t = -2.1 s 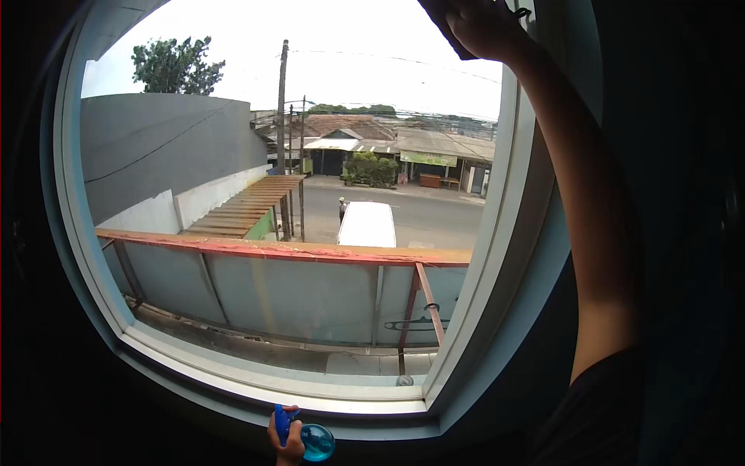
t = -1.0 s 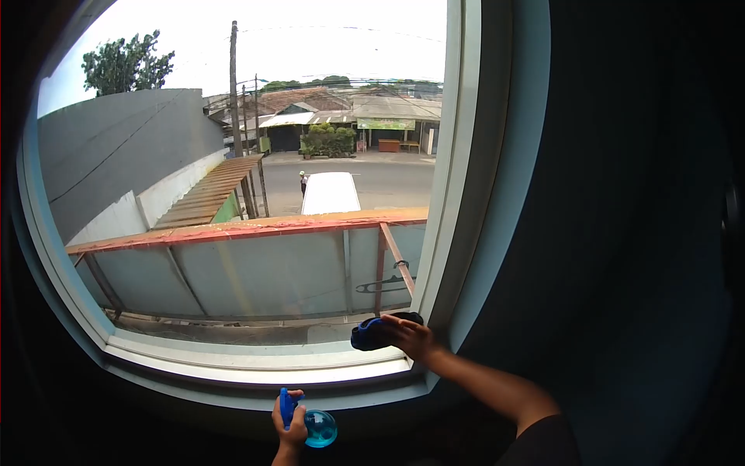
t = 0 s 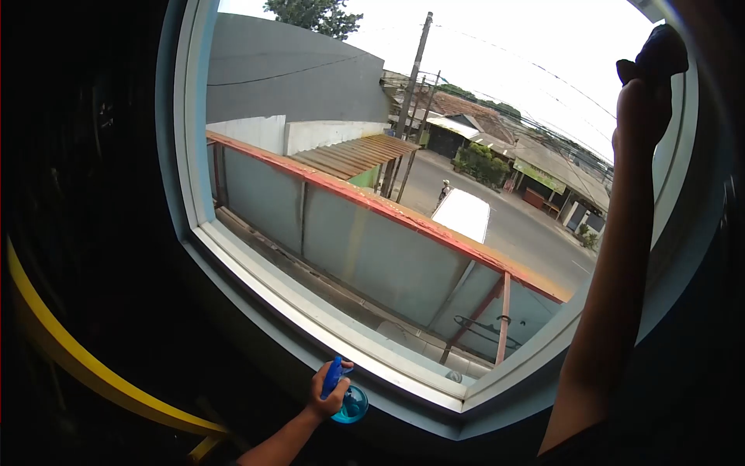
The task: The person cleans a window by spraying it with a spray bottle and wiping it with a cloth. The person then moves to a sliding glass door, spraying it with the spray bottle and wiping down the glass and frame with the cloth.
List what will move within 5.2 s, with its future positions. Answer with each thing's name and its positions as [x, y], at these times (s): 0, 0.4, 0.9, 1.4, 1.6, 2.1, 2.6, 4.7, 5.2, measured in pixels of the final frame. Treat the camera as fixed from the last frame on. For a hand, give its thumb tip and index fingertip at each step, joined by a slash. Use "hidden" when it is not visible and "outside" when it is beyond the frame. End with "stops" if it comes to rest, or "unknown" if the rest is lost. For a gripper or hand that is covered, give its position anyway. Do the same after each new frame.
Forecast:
blue spray bottle: [346, 395] [261, 418] outside outside hidden hidden hidden hidden hidden
blue cleaning cloth: [658, 56] [291, 361] [247, 439] outside outside hidden hidden hidden hidden
left hand: [345, 380]/[347, 368] [258, 405]/[253, 392] outside outside unknown
right hand: [632, 75]/[628, 61] [314, 365]/[293, 362] [263, 436]/[264, 436] outside outside unknown

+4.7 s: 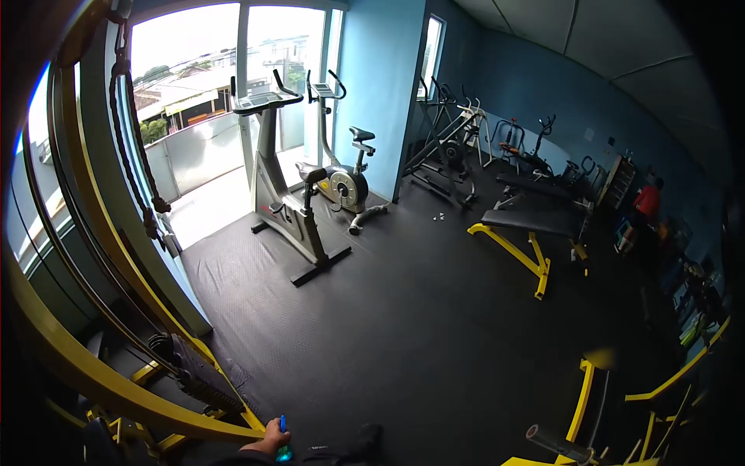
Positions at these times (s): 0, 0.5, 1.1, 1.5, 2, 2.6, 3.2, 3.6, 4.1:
blue spray bottle: hidden [323, 354] [306, 356] [258, 335] [210, 267] [184, 244] [166, 205] stops
blue cleaning cloth: hidden hidden [418, 258] [336, 234] [323, 236] [234, 180] [233, 130] [239, 120] [234, 119]
sliding glass door: [281, 103] [281, 103] [281, 103] [281, 103] [281, 103] [281, 103] [280, 80] [283, 74] [286, 79]

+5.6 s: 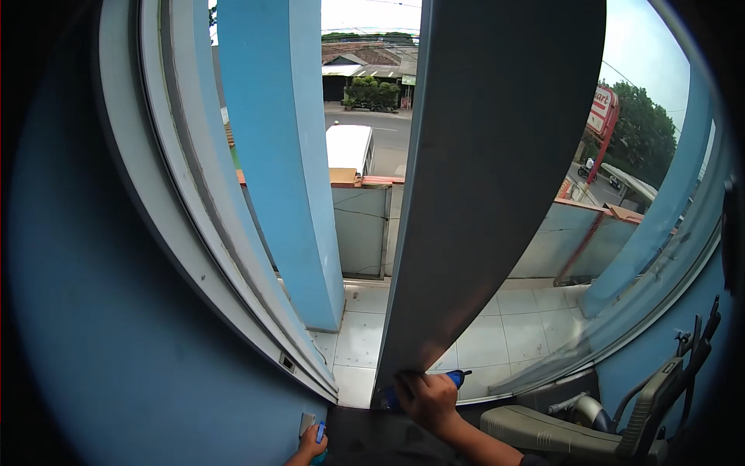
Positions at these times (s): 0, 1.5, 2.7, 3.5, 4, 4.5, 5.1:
blue spray bottle: [319, 445] [315, 432] [293, 414] [305, 410] [303, 415] [349, 437] [425, 458]
blue cleaning cloth: [433, 384] [303, 398] hidden hidden hidden [416, 450] outside
sliding glass door: [605, 210] [483, 225] [454, 236] [466, 252] [454, 253] [463, 234] [463, 234]
left hand: [325, 436]/[322, 428] [318, 427]/[309, 410] [299, 406]/[287, 363] [305, 404]/[293, 362] [302, 406]/[289, 367] [347, 422]/[349, 405] [426, 442]/[427, 425]
right hand: [398, 384]/[404, 379] [302, 377]/[304, 369] [305, 392]/[303, 395] [306, 390]/[312, 395] [310, 402]/[318, 394] [435, 451]/[418, 446] outside/[483, 464]

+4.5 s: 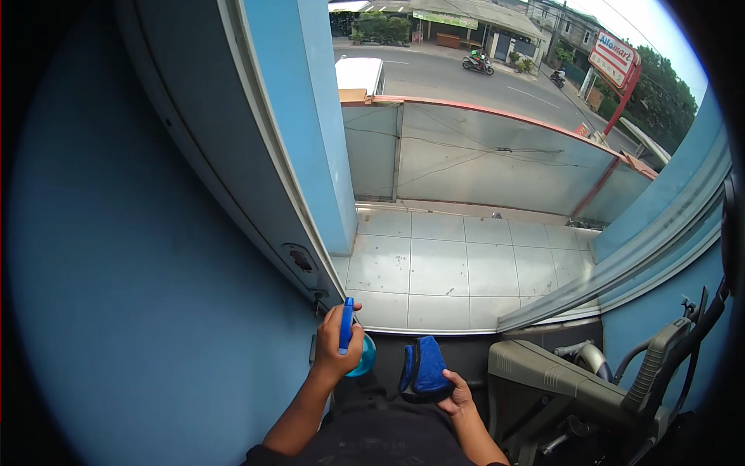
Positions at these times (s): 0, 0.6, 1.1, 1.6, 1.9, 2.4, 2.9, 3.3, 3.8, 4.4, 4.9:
blue spray bottle: [355, 344] [435, 365] [560, 350] [596, 341] [674, 257] [643, 307] [533, 356] [413, 377] [492, 372] [411, 382] [475, 374]
blue cleaning cloth: [425, 368] [488, 402] [516, 420] [520, 429] [522, 417] [520, 416] [509, 435] [491, 435] [492, 440] [455, 443] [472, 451]
left hand: [353, 327]/[356, 307] [436, 344]/[437, 322] [571, 331]/[574, 315] [609, 320]/[611, 309] [699, 227]/[694, 185] [666, 286]/[662, 265] [543, 340]/[540, 327] [414, 367]/[413, 361] [496, 364]/[494, 359] [415, 372]/[412, 368] [480, 367]/[479, 363]
right hand: [444, 370]/[427, 364] [501, 415]/[492, 392] [524, 434]/[521, 408] [527, 433]/[528, 407] [521, 402]/[517, 375] [522, 410]/[519, 385] [514, 449]/[514, 427] [500, 445]/[494, 427] [498, 452]/[493, 434] [464, 454]/[459, 439] [474, 464]/[475, 448]

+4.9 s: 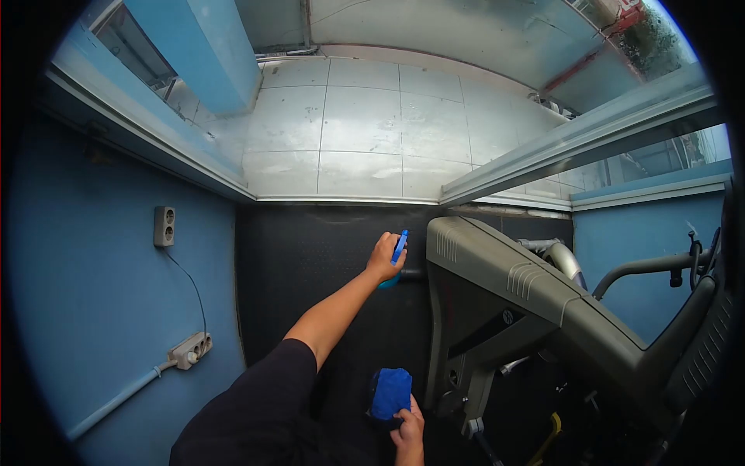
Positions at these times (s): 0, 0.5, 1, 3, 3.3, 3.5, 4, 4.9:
blue spray bottle: [395, 262] [289, 374] [92, 439] hidden hidden hidden hidden hidden
blue cleaning cloth: [391, 394] [429, 397] hidden hidden hidden hidden hidden hidden
left hand: [403, 251]/[400, 243] [303, 355]/[294, 331] unknown
right hand: [394, 416]/[398, 388] [462, 428]/[452, 387] unknown

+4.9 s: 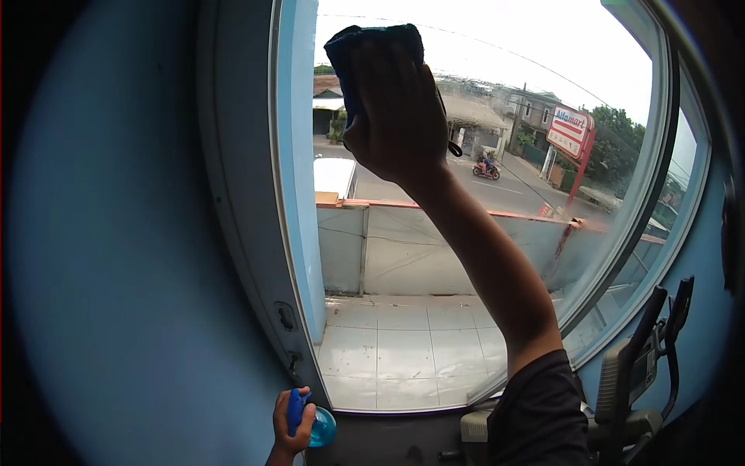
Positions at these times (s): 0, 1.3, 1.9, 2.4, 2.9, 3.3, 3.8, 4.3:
blue spray bottle: [311, 422] [352, 396] [306, 399] [387, 396] [409, 404] [349, 423] [297, 435] [372, 414]
blue cleaning cloth: [375, 76] [508, 167] [322, 184] [588, 254] [598, 266] [446, 268] [318, 298] [541, 298]
left hand: [312, 408]/[307, 394] [357, 385]/[354, 369] [303, 385]/[297, 370] [388, 383]/[383, 366] [408, 391]/[402, 379] [345, 412]/[336, 399] [292, 423]/[286, 411] [369, 399]/[366, 386]
right hand: [381, 104]/[367, 56] [485, 191]/[516, 148] [315, 227]/[304, 176] [570, 273]/[591, 247] [584, 271]/[605, 261] [414, 285]/[442, 254] [307, 317]/[294, 298] [521, 308]/[540, 289]

